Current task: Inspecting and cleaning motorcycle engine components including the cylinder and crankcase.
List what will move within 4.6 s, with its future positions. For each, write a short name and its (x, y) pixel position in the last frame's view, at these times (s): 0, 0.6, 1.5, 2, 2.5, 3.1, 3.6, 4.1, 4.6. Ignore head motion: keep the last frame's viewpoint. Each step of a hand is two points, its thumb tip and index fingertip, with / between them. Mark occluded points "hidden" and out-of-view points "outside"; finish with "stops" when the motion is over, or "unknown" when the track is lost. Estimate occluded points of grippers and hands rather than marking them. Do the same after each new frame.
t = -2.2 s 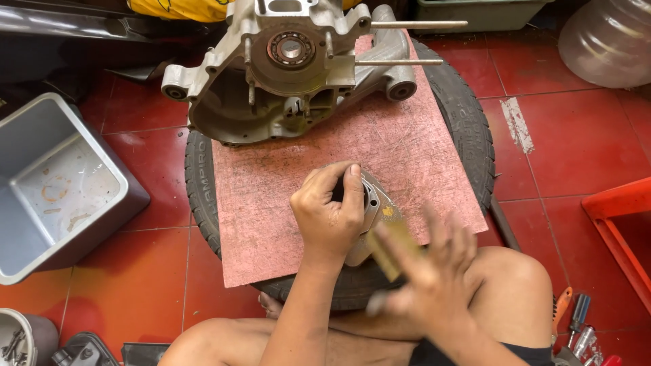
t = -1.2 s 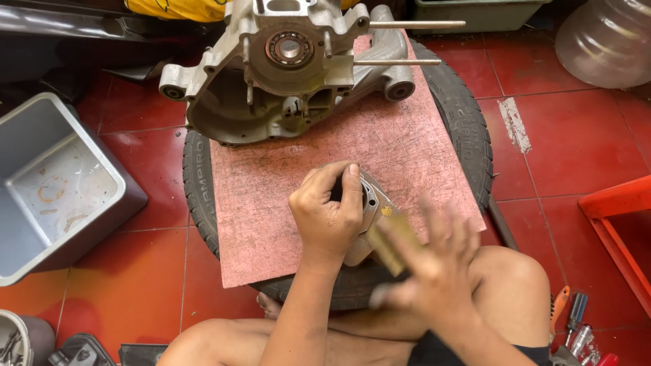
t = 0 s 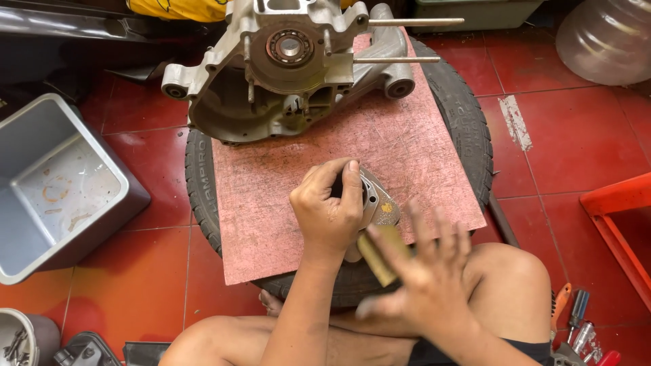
yellowish piece of sandpaper: (384, 254) (399, 234) (388, 247) (386, 233) (390, 228) (380, 241) (380, 244) (387, 231) (385, 235)
right hand: (356, 317)/(373, 226) (366, 297)/(392, 208) (360, 294)/(381, 220) (360, 297)/(387, 218) (376, 253)/(382, 209) (370, 268)/(376, 219) (370, 272)/(379, 218) (380, 262)/(376, 227) (372, 287)/(377, 223)

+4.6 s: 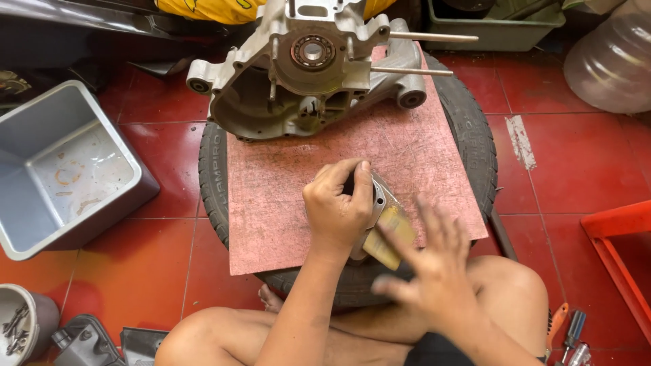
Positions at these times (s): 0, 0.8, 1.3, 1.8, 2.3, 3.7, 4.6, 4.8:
metal engine cylinder block: (368, 206) (365, 208) (362, 208) (361, 212) (363, 224) (359, 224) stops
yellowish piece of sandpaper: (389, 238) (379, 250) (370, 258) (373, 253) (383, 256) (395, 231) (404, 216) (405, 212)
left hand: (361, 165)/(368, 165) (360, 167)/(365, 165) (377, 173)/(379, 170) (371, 194)/(371, 178) (383, 204)/(378, 198) (372, 187)/(377, 191) stops
right hand: (373, 288)/(382, 226) (362, 301)/(380, 230) (346, 315)/(369, 237) (339, 309)/(372, 228) (353, 315)/(380, 231) (403, 237)/(404, 230) (394, 210)/(400, 202) (391, 195)/(396, 191)

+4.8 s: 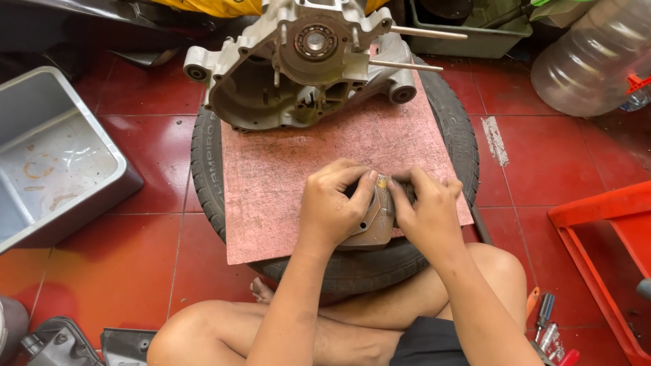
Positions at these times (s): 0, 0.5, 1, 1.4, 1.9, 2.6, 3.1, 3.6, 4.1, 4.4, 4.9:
yellowish piece of sandpaper: (401, 198) (395, 189) (393, 208) (387, 188) (388, 206) (381, 189) (383, 198) (388, 206) (382, 186) (391, 206) (388, 195)
left hand: (372, 172)/(378, 177) (375, 170)/(379, 174) (378, 172)/(380, 174) (359, 150)/(349, 157) (358, 152)/(344, 156) (357, 153)/(342, 159) (356, 152)/(342, 159) (356, 153)/(343, 158) (357, 147)/(346, 155) stops
right hand: (388, 182)/(392, 179) (379, 175)/(391, 174) (387, 197)/(386, 182) (382, 179)/(390, 176) (383, 200)/(393, 205) (378, 181)/(386, 184) (382, 194)/(390, 198) (384, 202)/(392, 203) (376, 181)/(384, 182) (386, 203)/(394, 204) (384, 189)/(393, 190)

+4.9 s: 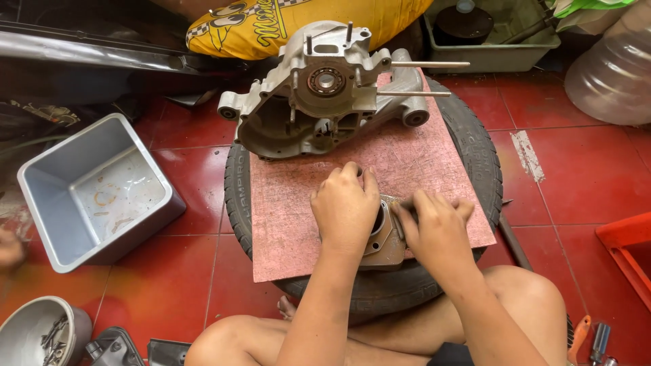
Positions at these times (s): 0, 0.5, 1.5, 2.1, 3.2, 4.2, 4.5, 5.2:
yellowish piece of sandpaper: (402, 216) (402, 205) (409, 216) (407, 229) (402, 235) (398, 229) (396, 227) (389, 194)
left hand: (368, 174)/(360, 179) (367, 175)/(359, 179) (366, 171)/(361, 180) (363, 171)/(360, 177) (369, 174)/(363, 177) (371, 173)/(367, 174) (394, 181)/(393, 183) (374, 185)/(384, 205)
right hand: (397, 210)/(406, 211) (396, 200)/(405, 199) (407, 207)/(419, 213) (406, 221)/(416, 224) (397, 230)/(411, 231) (395, 224)/(404, 226) (392, 222)/(404, 224) (382, 197)/(391, 193)

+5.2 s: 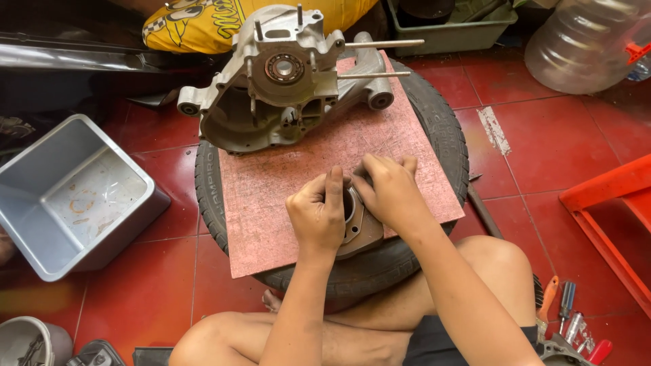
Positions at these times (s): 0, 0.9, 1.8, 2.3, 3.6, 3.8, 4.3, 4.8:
yellowish piece of sandpaper: (359, 177) (357, 173) (374, 192) (375, 191) (388, 205) (385, 198) stops
left hand: (338, 168)/(351, 187) (336, 171)/(348, 184) (344, 181)/(349, 186) (348, 189)/(355, 195) (375, 226)/(351, 186) (376, 218)/(352, 185) stops
right hand: (353, 181)/(361, 176) (352, 176)/(360, 170) (367, 195)/(375, 194) (365, 201)/(375, 201) (372, 205)/(380, 206) (370, 197)/(380, 197) stops

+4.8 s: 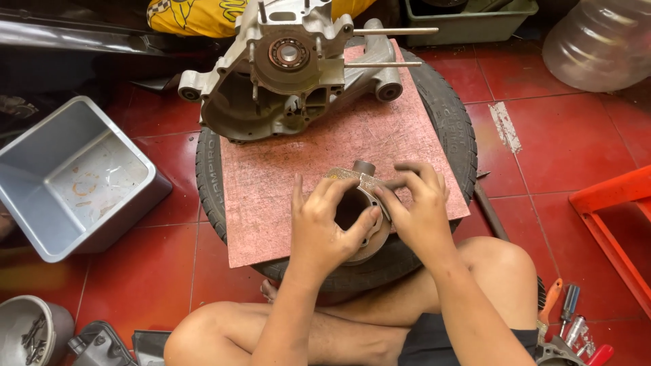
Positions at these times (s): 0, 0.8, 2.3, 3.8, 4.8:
yellowish piece of sandpaper: (389, 194) (393, 194) (393, 208) (389, 194) (375, 177)
left hand: (381, 212)/(360, 183) (366, 201)/(360, 184) (350, 189)/(355, 180) stops
right hand: (375, 189)/(384, 190) (377, 195)/(387, 195) (384, 199)/(394, 204) (377, 190)/(384, 189) (369, 177)/(374, 175)

